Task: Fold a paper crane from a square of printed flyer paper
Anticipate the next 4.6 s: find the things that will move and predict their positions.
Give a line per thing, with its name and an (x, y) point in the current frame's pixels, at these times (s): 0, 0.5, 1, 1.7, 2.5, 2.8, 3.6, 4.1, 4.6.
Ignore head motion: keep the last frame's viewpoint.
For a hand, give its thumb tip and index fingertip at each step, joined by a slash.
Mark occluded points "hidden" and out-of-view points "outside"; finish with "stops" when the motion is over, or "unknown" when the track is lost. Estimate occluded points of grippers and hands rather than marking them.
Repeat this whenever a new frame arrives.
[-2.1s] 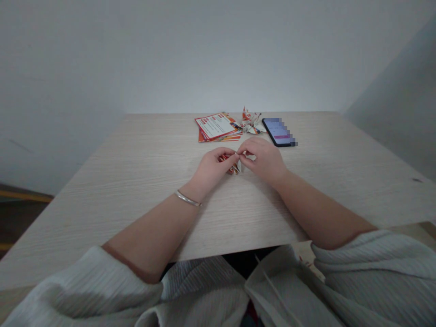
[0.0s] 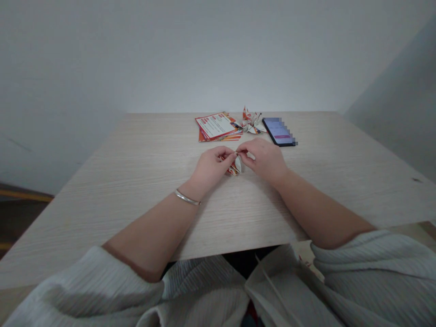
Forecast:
red and white paper crane: (234, 164) (235, 165) (235, 165) (230, 162) (233, 152) (232, 152) (233, 148) (232, 152) (235, 152)
left hand: (236, 155)/(236, 160) (237, 158)/(236, 160) (237, 156)/(234, 160) (230, 153)/(229, 157) (233, 156)/(234, 152) (235, 158)/(234, 153) (229, 152)/(222, 145) (229, 150)/(227, 145) (236, 151)/(233, 154)
right hand: (240, 152)/(237, 154) (240, 153)/(236, 153) (239, 153)/(235, 154) (231, 162)/(234, 160) (230, 153)/(238, 156) (232, 155)/(237, 158) (235, 153)/(241, 153) (233, 160)/(234, 154) (235, 156)/(237, 155)

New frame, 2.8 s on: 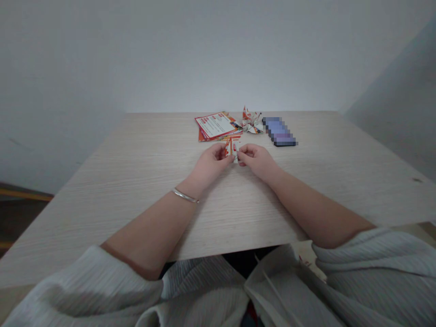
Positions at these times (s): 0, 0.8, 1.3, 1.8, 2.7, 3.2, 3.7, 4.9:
left hand: (235, 157)/(234, 152) (229, 151)/(222, 144) (229, 149)/(227, 144) (235, 151)/(233, 154) (233, 147)/(221, 151) (235, 148)/(223, 146) (234, 149)/(227, 145) (233, 138)/(231, 149)
right hand: (232, 155)/(237, 157) (235, 152)/(241, 152) (232, 160)/(234, 153) (235, 155)/(237, 155) (235, 152)/(236, 152) (230, 144)/(237, 145) (231, 145)/(233, 143) (231, 142)/(233, 145)

